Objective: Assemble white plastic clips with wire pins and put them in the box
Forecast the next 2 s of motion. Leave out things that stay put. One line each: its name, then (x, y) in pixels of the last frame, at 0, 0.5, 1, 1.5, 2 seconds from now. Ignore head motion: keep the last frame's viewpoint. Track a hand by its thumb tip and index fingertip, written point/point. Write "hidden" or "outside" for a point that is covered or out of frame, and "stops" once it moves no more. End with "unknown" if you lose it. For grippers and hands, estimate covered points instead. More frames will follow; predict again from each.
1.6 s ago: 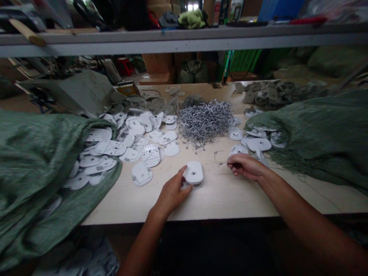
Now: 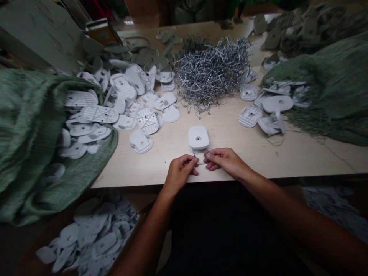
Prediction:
white plastic clip: (198, 139) (198, 139) (204, 143) (206, 144) (209, 142)
bent wire spring pin: (200, 159) (200, 160) (202, 160) (208, 158) hidden
left hand: (199, 159)/(199, 162) (196, 157)/(190, 148) (198, 156)/(200, 144) (198, 154)/(202, 147) (202, 151)/(201, 145)
right hand: (203, 155)/(204, 160) (203, 153)/(207, 157) (209, 155)/(213, 152) (217, 154)/(216, 138) (216, 150)/(213, 139)

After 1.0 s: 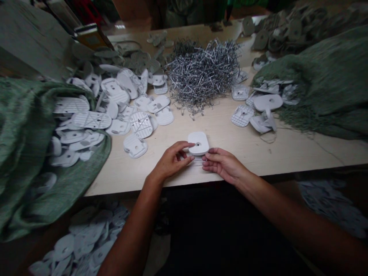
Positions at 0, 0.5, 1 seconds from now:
right hand: (204, 156)/(208, 153) (212, 154)/(210, 139) (210, 151)/(207, 140)

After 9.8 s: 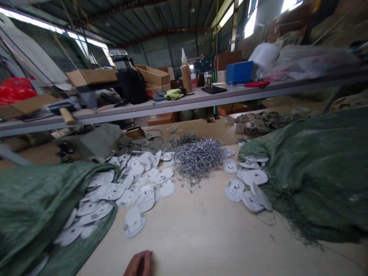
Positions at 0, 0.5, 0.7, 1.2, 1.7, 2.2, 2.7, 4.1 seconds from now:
tangled bunch of wire pins: (198, 158) (198, 158) (198, 158) (195, 160) (198, 163) (195, 170) (196, 165) (194, 158)

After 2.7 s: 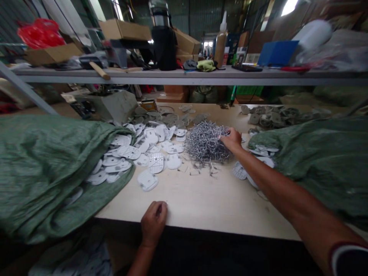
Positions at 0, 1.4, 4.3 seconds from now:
tangled bunch of wire pins: (208, 143) (208, 137) (206, 134)
left hand: (165, 203)/(167, 207) (166, 202)/(167, 205) (167, 220)/(164, 225)
right hand: (219, 137)/(224, 133) (216, 128)/(224, 126) (189, 188)/(182, 178)

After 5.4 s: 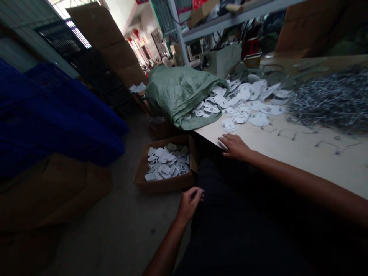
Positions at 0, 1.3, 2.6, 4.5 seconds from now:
left hand: (202, 189)/(205, 193) (253, 188)/(250, 187) (198, 174)/(203, 177) (220, 152)/(219, 159)
right hand: (224, 154)/(219, 139) (223, 153)/(219, 140) (229, 154)/(224, 142) (244, 131)/(247, 119)

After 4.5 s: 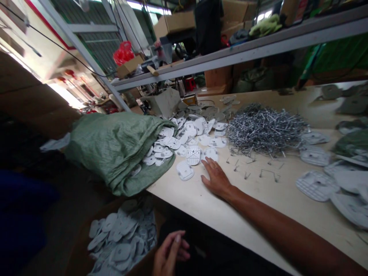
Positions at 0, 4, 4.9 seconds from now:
white cross-ribbed clip plate: (193, 156) (193, 156) (197, 174)
white oval clip plate: hidden (192, 124) (187, 151)
left hand: (180, 235)/(185, 234) (168, 249)/(180, 248) (189, 230)/(195, 230)
right hand: (204, 176)/(202, 161) (192, 110)/(196, 109) (192, 162)/(192, 153)

